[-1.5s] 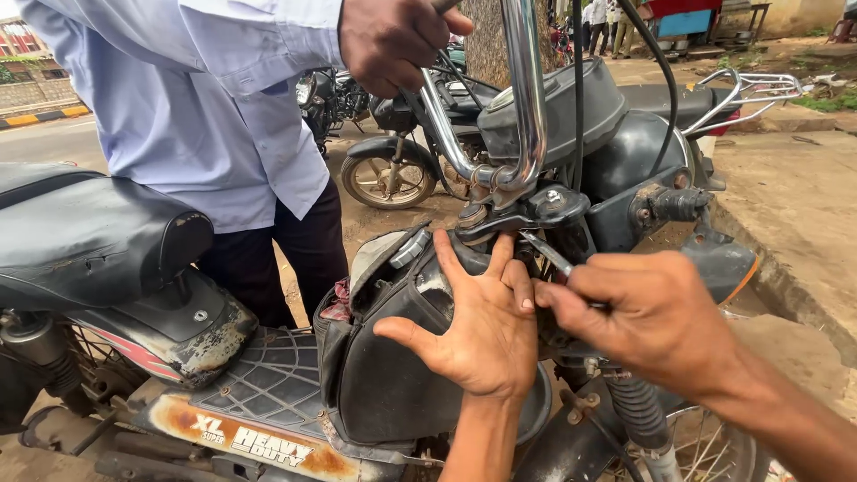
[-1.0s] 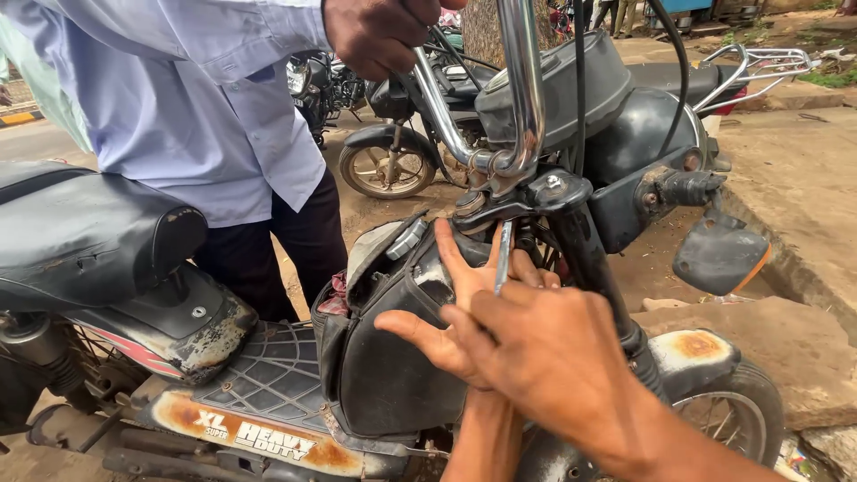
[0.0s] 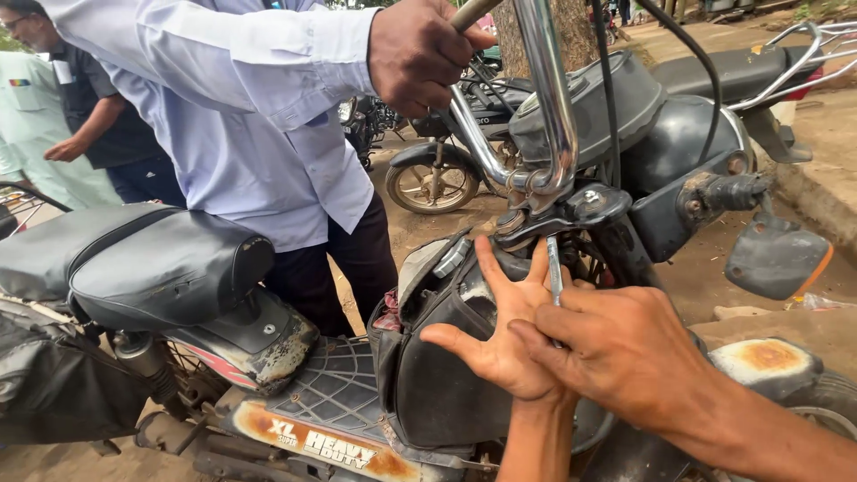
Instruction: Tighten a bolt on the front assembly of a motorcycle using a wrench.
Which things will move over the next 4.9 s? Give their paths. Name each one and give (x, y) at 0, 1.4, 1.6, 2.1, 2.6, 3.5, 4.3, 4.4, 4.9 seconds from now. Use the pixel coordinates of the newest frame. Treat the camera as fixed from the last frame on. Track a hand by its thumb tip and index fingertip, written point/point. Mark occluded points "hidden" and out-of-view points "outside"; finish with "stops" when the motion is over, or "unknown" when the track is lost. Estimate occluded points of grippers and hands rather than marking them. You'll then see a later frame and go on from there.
silver wrench: (556, 277) (531, 287) (541, 290) (593, 286) (561, 289) (599, 283) (587, 254) (574, 258) (588, 245)
left hand: (480, 32)/(438, 53) (470, 34)/(426, 51) (467, 34)/(420, 45) outside (415, 361)/(473, 244) (475, 321)/(504, 266) (519, 275)/(579, 234) (508, 281)/(572, 233) (491, 257)/(547, 204)
right hand: (531, 338)/(565, 336) (486, 349)/(520, 349) (486, 357)/(521, 356) (564, 348)/(587, 348) (539, 351)/(558, 344) (630, 339)/(592, 293) (618, 316)/(605, 264) (601, 322)/(593, 269) (592, 301)/(615, 257)

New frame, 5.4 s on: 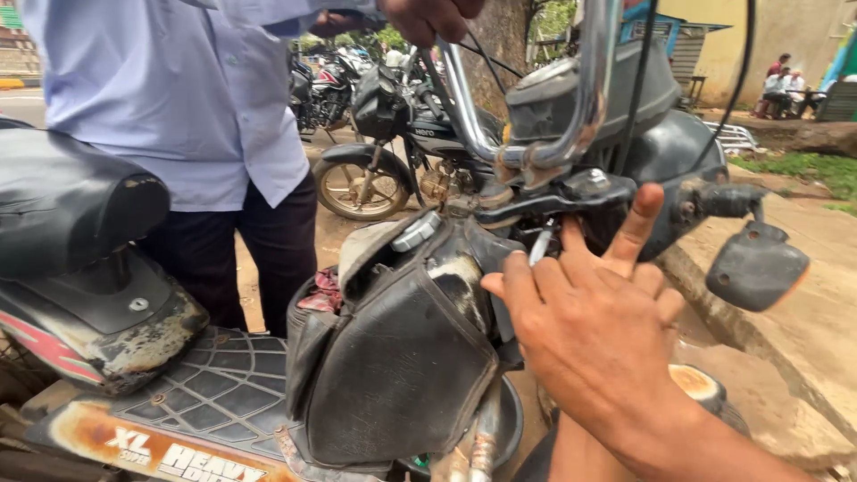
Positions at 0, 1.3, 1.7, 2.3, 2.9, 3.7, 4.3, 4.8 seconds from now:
silver wrench: (540, 246) (561, 239) (603, 241) (569, 257) (619, 246) (551, 248) (580, 239) (621, 251)
left hand: (482, 341)/(525, 319) (397, 163)/(473, 94) outside (439, 65)/(444, 44) (425, 54)/(420, 32) (449, 54)/(427, 26) (459, 58)/(430, 26) (458, 59)/(434, 24)
right hand: (499, 280)/(537, 253) (550, 276)/(545, 243) (580, 312)/(594, 297) (520, 339)/(551, 325) (620, 304)/(642, 285) (494, 339)/(514, 326) (547, 328)/(544, 294) (635, 333)/(656, 313)

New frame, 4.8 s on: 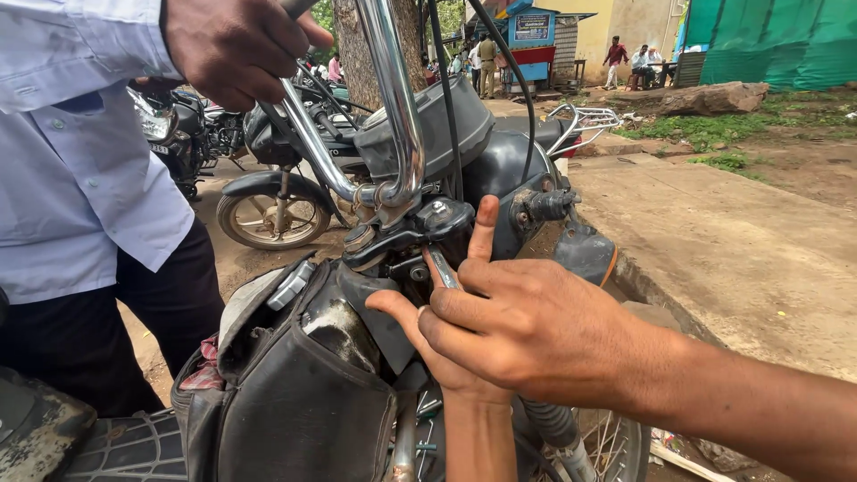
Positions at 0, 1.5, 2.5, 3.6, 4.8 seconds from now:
silver wrench: (445, 270) (419, 273) (424, 274) (380, 281) (442, 265)
left hand: (292, 96)/(256, 66) (275, 102)/(252, 85) (285, 93)/(251, 73) (290, 102)/(252, 79) (284, 100)/(263, 77)
right hand: (467, 344)/(480, 322) (418, 341)/(416, 316) (407, 341)/(394, 307) (331, 373)/(337, 350) (464, 324)/(475, 313)

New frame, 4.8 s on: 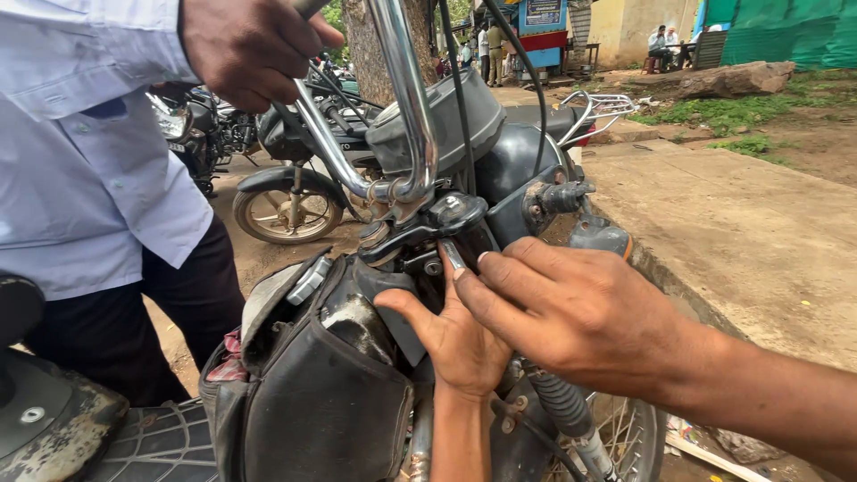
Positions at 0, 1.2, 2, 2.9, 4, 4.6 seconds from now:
silver wrench: (455, 260) (446, 264) (392, 265) (457, 262) (447, 255) (446, 256)
right hand: (479, 320)/(491, 309) (448, 330)/(455, 313) (354, 339)/(360, 321) (444, 313)/(453, 290) (454, 309)/(483, 293) (453, 312)/(478, 296)

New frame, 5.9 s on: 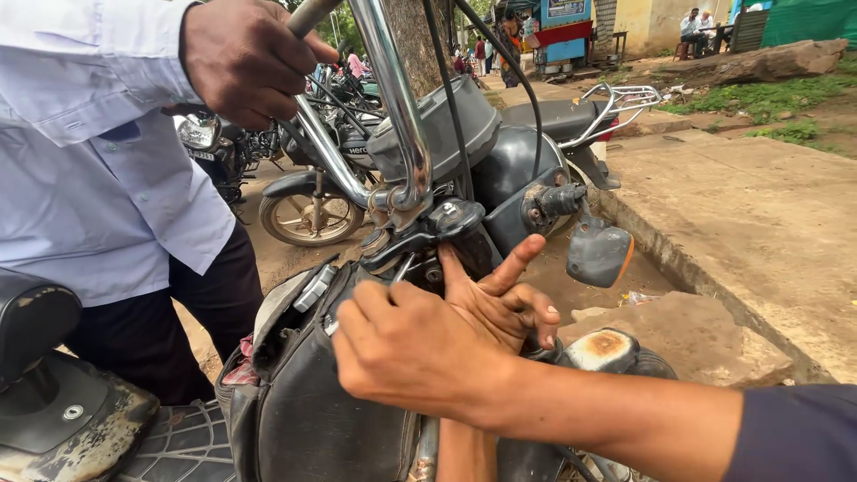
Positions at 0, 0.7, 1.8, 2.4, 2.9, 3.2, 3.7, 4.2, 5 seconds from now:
silver wrench: (400, 273) (417, 255) (400, 259) (443, 256) (421, 260) (449, 257) (406, 269) (436, 267) (403, 254)
left hand: (297, 108)/(269, 79) (291, 101)/(265, 79) (280, 104)/(253, 90) (283, 101)/(256, 90) (281, 100)/(252, 92) (287, 95)/(258, 86) (288, 96)/(258, 87) (299, 97)/(270, 89) (288, 95)/(253, 84)
right hand: (370, 344)/(392, 330) (399, 348)/(421, 331) (387, 343)/(404, 326) (466, 321)/(484, 304) (419, 339)/(437, 324) (472, 310)/(489, 294) (374, 336)/(387, 321) (431, 320)/(440, 304) (378, 318)/(382, 306)

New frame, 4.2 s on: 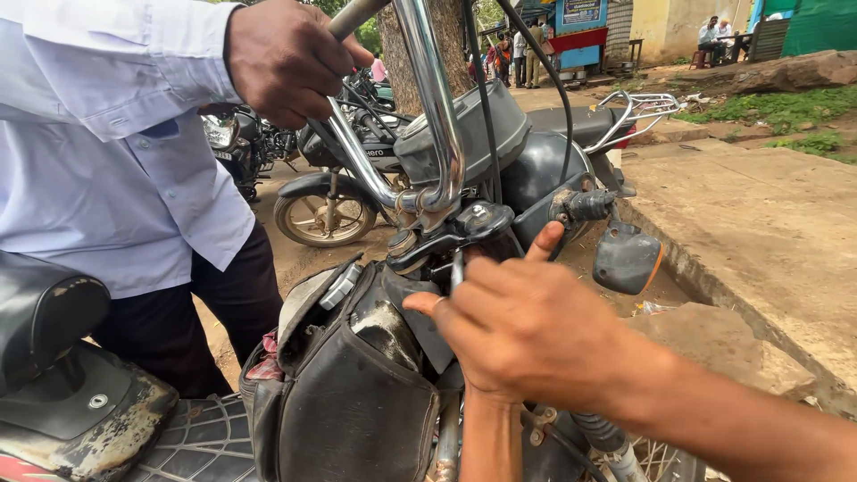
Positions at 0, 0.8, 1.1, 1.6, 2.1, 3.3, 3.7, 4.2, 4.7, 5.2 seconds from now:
silver wrench: (457, 272) (421, 258) (463, 276) (462, 270) (427, 257) (473, 273) (418, 284) (415, 279) (480, 266) (409, 270)
left hand: (315, 97)/(286, 89) (304, 95)/(270, 84) (300, 99)/(267, 87) (294, 102)/(265, 86) (292, 96)/(266, 90) (308, 93)/(275, 79) (307, 92)/(278, 80) stops
right hand: (452, 325)/(461, 310) (396, 323)/(400, 310) (475, 306)/(483, 289) (450, 308)/(467, 287) (401, 325)/(417, 306) (405, 304)/(423, 295) (408, 302)/(414, 273) (390, 304)/(402, 277) (416, 292)/(428, 270) (374, 308)/(379, 295)

